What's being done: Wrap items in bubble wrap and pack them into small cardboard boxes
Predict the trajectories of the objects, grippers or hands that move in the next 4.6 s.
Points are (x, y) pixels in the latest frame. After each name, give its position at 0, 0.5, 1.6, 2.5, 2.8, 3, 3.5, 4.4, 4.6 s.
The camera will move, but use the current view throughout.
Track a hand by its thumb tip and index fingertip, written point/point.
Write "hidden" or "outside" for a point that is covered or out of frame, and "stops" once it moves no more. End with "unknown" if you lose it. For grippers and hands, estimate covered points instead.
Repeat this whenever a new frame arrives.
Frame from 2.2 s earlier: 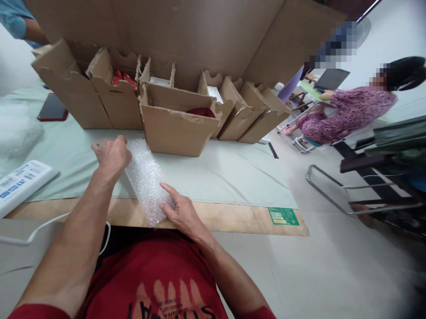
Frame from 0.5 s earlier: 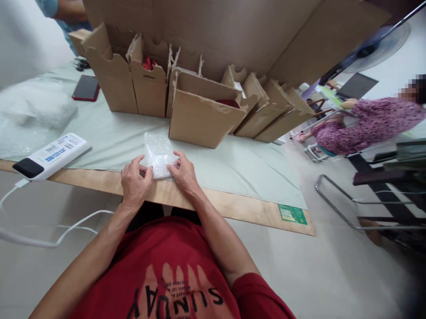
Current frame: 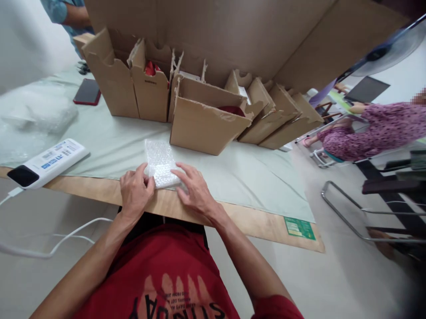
small bubble wrap sheet: (161, 165) (161, 153) (162, 159) (285, 55) (256, 64) (246, 73) (227, 89) (227, 69) (227, 69)
cardboard box with dark red and white packets: (206, 118) (206, 118) (206, 118) (212, 112) (210, 117) (209, 116) (211, 104) (194, 141) (193, 106)
left hand: (150, 177)/(147, 164) (156, 188)/(161, 178) (160, 169)/(155, 164) (199, 117)/(207, 99) (194, 127)/(203, 121) (193, 128)/(204, 122) (194, 123)/(199, 98) (166, 155)/(158, 139) (169, 124)/(159, 110)
right hand: (179, 185)/(169, 169) (173, 177)/(162, 176) (173, 170)/(168, 171) (284, 96)/(299, 78) (260, 97)/(255, 92) (230, 122)/(222, 124) (235, 108)/(221, 101) (227, 159)/(235, 139) (229, 139)/(239, 119)

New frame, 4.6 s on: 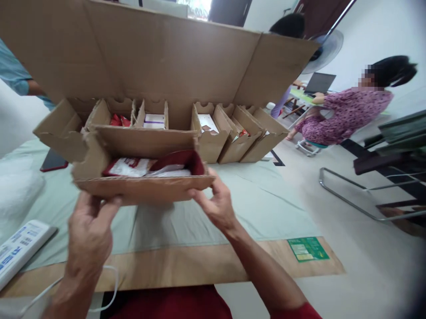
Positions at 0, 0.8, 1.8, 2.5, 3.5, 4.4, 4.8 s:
cardboard box with dark red and white packets: (145, 170) (194, 188) (195, 165) (187, 140) (181, 122) stops
cardboard box with white and purple cartons: (152, 117) (152, 117) (152, 117) (152, 117) (165, 168) (161, 158) (157, 157)
left hand: (123, 196)/(112, 180) (165, 192)/(148, 176) unknown
right hand: (192, 192)/(198, 166) (221, 215)/(230, 191) (201, 198)/(208, 182) (186, 177)/(184, 165) (200, 185)/(197, 188) (189, 182)/(190, 182) (108, 196)/(103, 200)

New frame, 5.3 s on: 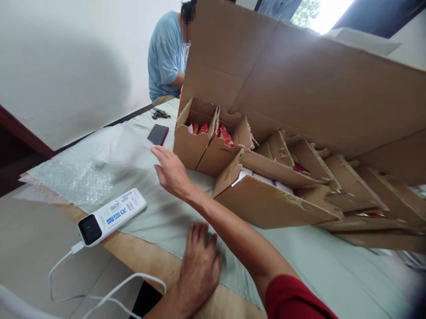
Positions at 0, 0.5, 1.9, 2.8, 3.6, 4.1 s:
medium bubble wrap sheet: (130, 149) (259, 262) (273, 301) (245, 275) (252, 279) (257, 281)
left hand: (211, 254)/(216, 232) (210, 275)/(215, 268) (231, 272)/(228, 286) (235, 272)/(231, 243) (238, 275)/(232, 244) outside/(246, 288)
right hand: (159, 166)/(148, 151) outside/(294, 294) outside (259, 274)/(264, 250) (293, 310)/(290, 282) outside

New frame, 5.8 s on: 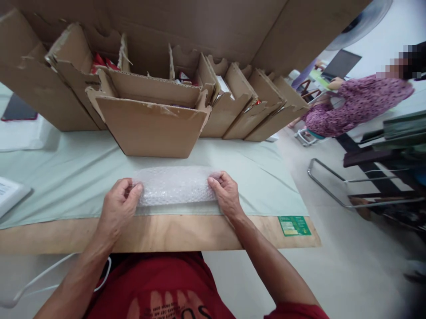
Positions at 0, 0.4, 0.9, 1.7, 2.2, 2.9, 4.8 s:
cardboard box with white and purple cartons: (153, 115) (153, 115) (153, 115) (153, 115) (153, 115) (153, 115) (99, 140)
medium bubble wrap sheet: (175, 186) (174, 186) (174, 187) (180, 153) (158, 97) (157, 111) (153, 67)
right hand: (208, 177)/(211, 179) (196, 192)/(198, 169) (218, 194)/(212, 185) (232, 157)/(228, 148) (199, 103)/(200, 105) (198, 118)/(194, 117) (184, 142)/(178, 115)

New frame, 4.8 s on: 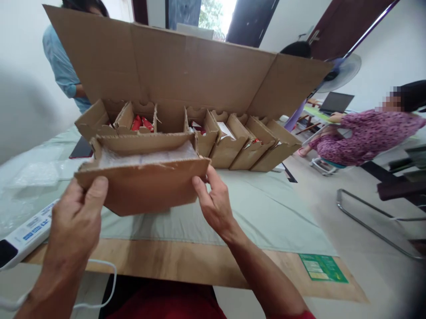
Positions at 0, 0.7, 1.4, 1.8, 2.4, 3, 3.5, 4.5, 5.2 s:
cardboard box with white and purple cartons: (146, 175) (158, 175) (172, 151) (175, 135) (173, 124) stops
cardboard box with bright red packets: (136, 121) (136, 121) (136, 121) (136, 121) (136, 121) (148, 172) (182, 185) (178, 159) (178, 159)
large bubble wrap sheet: (67, 169) (67, 169) (67, 169) (67, 169) (67, 169) (67, 169) (67, 169) (67, 169) (172, 204)
left hand: (108, 181)/(104, 156) (167, 237)/(139, 202) (192, 195)/(177, 171) (191, 163)/(180, 144) (172, 235)/(174, 218) (143, 225)/(120, 210) (151, 211)/(144, 200) (155, 229)/(159, 215) (150, 242)/(156, 242)
right hand: (196, 177)/(192, 159) (190, 157)/(189, 143) (193, 162)/(187, 158) (189, 172)/(185, 167) (162, 151)/(158, 136) (192, 181)/(186, 183) (212, 210)/(211, 204) (109, 178)/(107, 183) (214, 221)/(204, 217)

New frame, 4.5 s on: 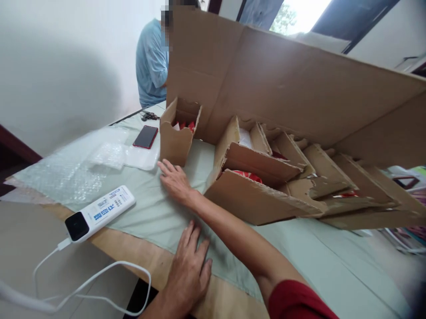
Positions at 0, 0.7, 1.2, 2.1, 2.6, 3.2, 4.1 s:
large bubble wrap sheet: (142, 157) (235, 242) (232, 245) (238, 245) (243, 244) (229, 269) (227, 261)
left hand: (202, 258)/(209, 241) (203, 278)/(209, 281) (214, 252)/(205, 248) (196, 233)/(189, 225) (199, 227)/(196, 223) (174, 240)/(173, 229) (229, 261)/(227, 235)
right hand: (165, 179)/(160, 184) (287, 287)/(276, 278) (240, 263)/(240, 259) (310, 269)/(306, 259) (319, 267)/(313, 265) outside (258, 270)/(260, 243)

